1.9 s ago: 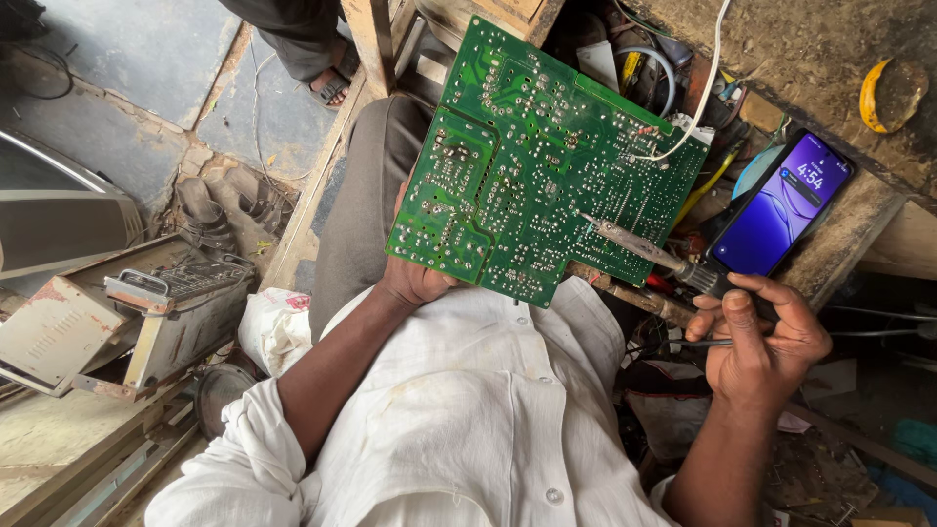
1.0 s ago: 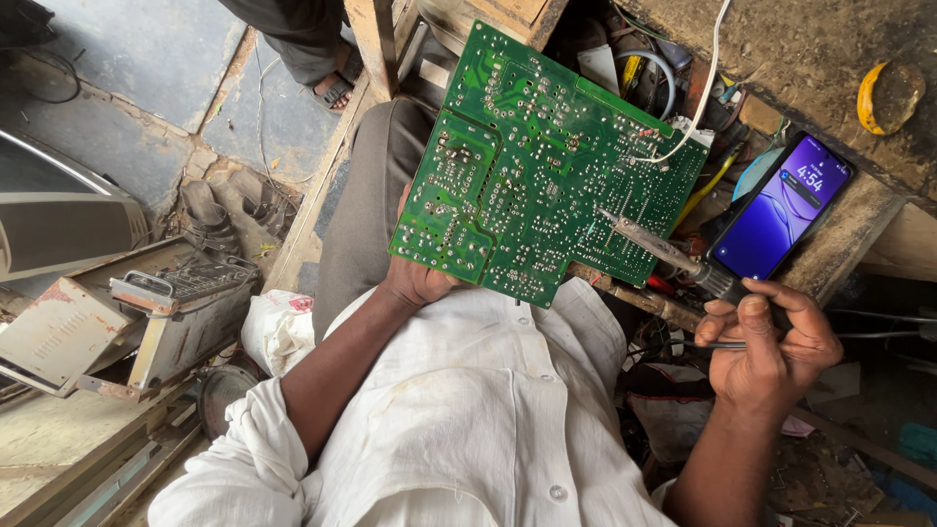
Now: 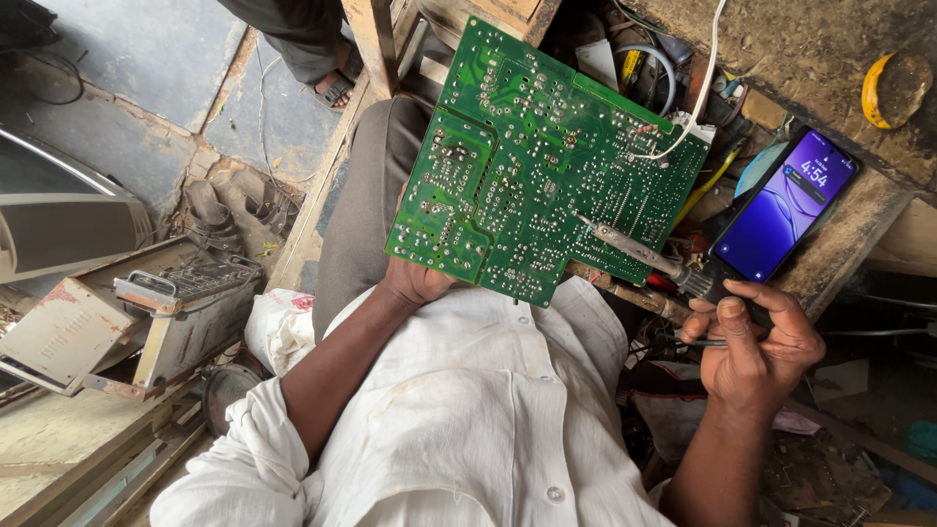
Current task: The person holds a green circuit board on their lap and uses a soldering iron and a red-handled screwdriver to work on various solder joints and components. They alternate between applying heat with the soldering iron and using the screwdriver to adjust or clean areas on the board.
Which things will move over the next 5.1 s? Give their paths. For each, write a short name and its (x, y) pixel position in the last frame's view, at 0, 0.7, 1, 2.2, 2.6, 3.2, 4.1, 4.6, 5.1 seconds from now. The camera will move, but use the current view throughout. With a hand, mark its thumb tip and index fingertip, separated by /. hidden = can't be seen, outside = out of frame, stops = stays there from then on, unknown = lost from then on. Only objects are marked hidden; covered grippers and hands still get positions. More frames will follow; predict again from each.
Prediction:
soldering iron with dark handle: (678, 272) (679, 276) (679, 276) (680, 270) (680, 270) (691, 273) (677, 265) (672, 263) (659, 258)
left hand: (478, 258)/(482, 211) (478, 257)/(482, 211) (479, 254)/(483, 212) (487, 258)/(492, 209) (490, 259)/(492, 208) (482, 253)/(489, 212) (487, 258)/(491, 208) (485, 253)/(488, 203) (308, 171)/(343, 121)
right hand: (727, 298)/(724, 292) (728, 300)/(724, 293) (729, 301)/(725, 293) (729, 292)/(724, 286) (730, 293)/(725, 287) (742, 296)/(733, 293) (728, 288)/(721, 284) (721, 288)/(715, 282) (707, 285)/(706, 273)

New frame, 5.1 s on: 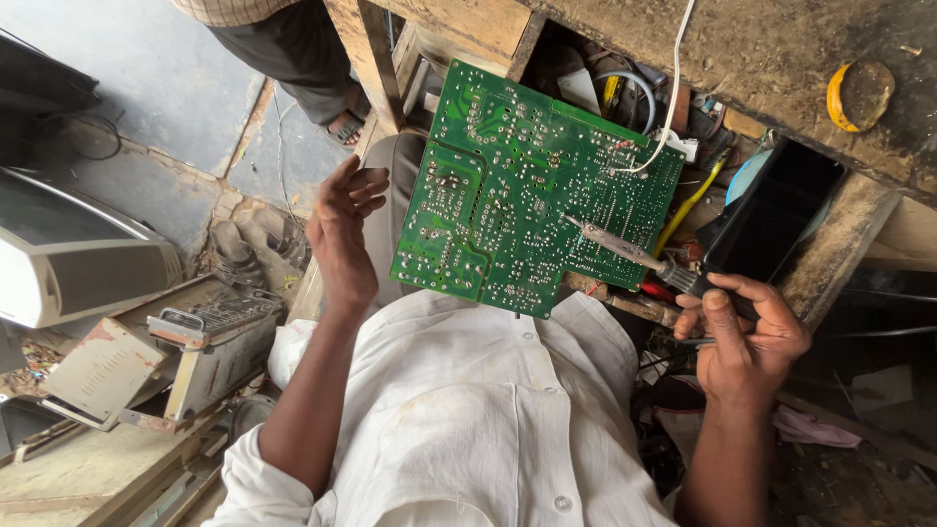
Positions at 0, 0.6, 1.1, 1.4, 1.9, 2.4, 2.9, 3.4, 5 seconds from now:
green circuit board: (527, 190) (531, 193) (535, 195) (537, 195) (526, 200) (463, 216) (455, 209) (476, 205) (488, 217)
soldering iron with dark handle: (663, 269) (732, 275) (675, 266) (675, 270) (668, 272) outside outside outside outside
left hand: (320, 207)/(352, 158) (431, 218)/(421, 173) (428, 223)/(420, 175) (429, 222)/(421, 177) (414, 225)/(409, 182) (268, 214)/(341, 181) (322, 228)/(358, 207) (377, 243)/(387, 234) (399, 242)/(399, 227)
right hand: (714, 294)/(713, 281) (777, 307)/(767, 302) (720, 294)/(718, 286) (718, 299)/(718, 289) (702, 303)/(707, 286) outside outside outside (908, 204)/outside

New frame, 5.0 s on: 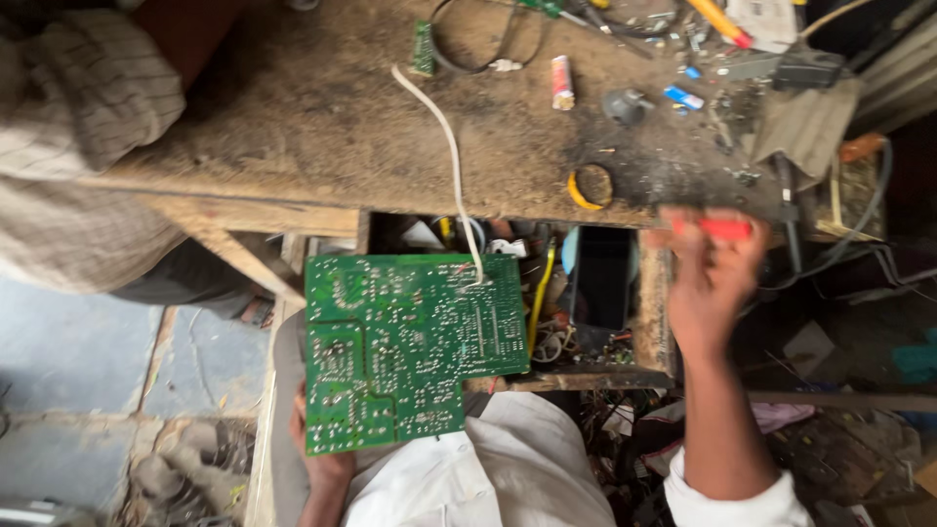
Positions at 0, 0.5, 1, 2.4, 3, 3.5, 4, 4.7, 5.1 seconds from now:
red-handled screwdriver: (709, 227) (696, 175) (714, 138) (672, 193) (717, 183) hidden hidden (657, 199) (648, 202)
left hand: (333, 405)/(331, 390) (260, 416)/(292, 374) (117, 406)/(110, 313) (306, 148)/(276, 142) (314, 135)/(261, 163) (297, 132)/(275, 106) (298, 132)/(275, 127) (297, 142)/(263, 155) (300, 142)/(268, 148)
right hand: (687, 225)/(707, 218) (672, 170)/(696, 170) (699, 146)/(706, 136) (658, 196)/(674, 176) (692, 178)/(704, 170) (722, 117)/(745, 98) (763, 96)/(795, 74) (651, 203)/(666, 186) (649, 209)/(659, 189)

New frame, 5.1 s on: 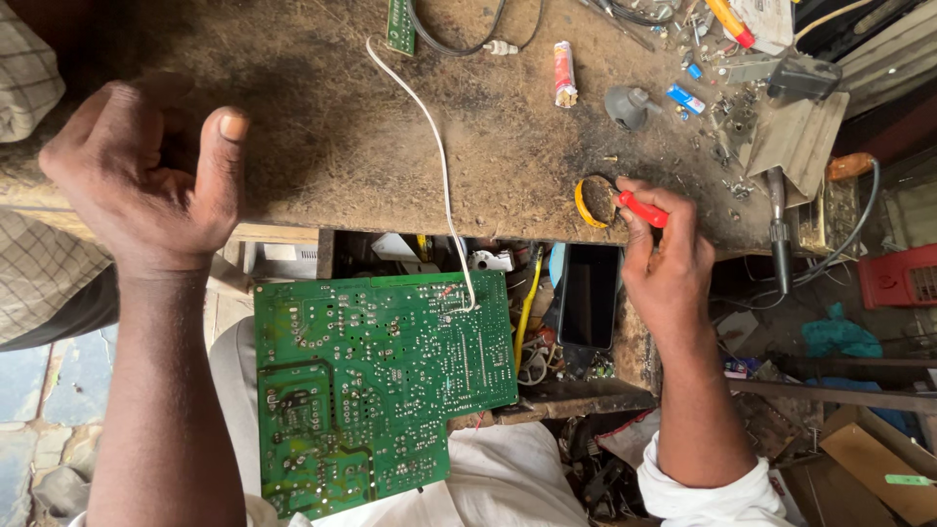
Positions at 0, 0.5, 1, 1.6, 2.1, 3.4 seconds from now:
red-handled screwdriver: (634, 206) (654, 194) (805, 172) (721, 251) (551, 334) (519, 344)
left hand: (237, 124)/(192, 127) (258, 107)/(187, 168) (258, 101)/(184, 163) (250, 97)/(199, 132) (254, 87)/(196, 148) (231, 94)/(206, 137)
right hand: (633, 213)/(648, 194) (645, 199)/(664, 182) (802, 204)/(795, 188) (714, 257)/(755, 251) (560, 346)/(564, 323) (523, 356)/(529, 336)

